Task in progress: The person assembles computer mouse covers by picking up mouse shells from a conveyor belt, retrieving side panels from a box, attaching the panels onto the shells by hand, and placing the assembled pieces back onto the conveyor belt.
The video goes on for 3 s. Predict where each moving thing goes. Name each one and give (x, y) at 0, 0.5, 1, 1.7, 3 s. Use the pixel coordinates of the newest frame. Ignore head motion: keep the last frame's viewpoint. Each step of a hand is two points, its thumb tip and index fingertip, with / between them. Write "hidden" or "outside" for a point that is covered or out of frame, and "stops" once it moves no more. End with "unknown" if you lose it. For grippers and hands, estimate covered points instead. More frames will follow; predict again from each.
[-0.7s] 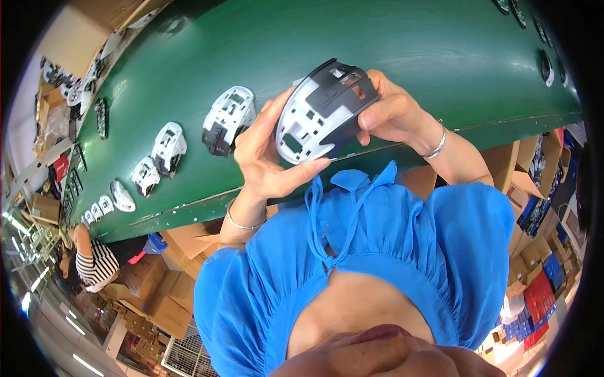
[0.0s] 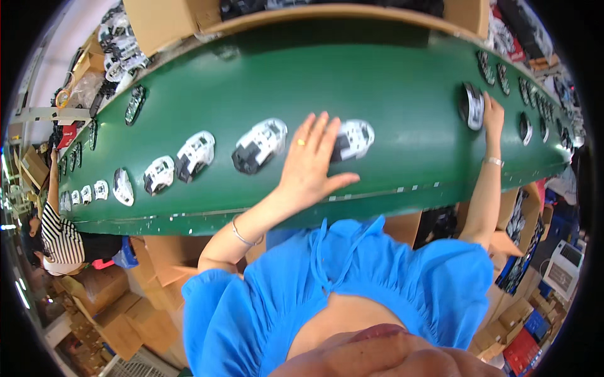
white and black mouse shell: (347, 140) (293, 137) (293, 132) (301, 119) (310, 144)
black plastic side panel: hidden hidden hidden (403, 26) (334, 131)
left hand: (345, 174)/(332, 122) (273, 148)/(303, 126) (308, 132)/(275, 105) (309, 126)/(286, 100) (300, 172)/(295, 134)
right hand: (478, 90)/(478, 98) (443, 28)/(443, 18) outside (401, 41)/(396, 33) (337, 133)/(329, 129)

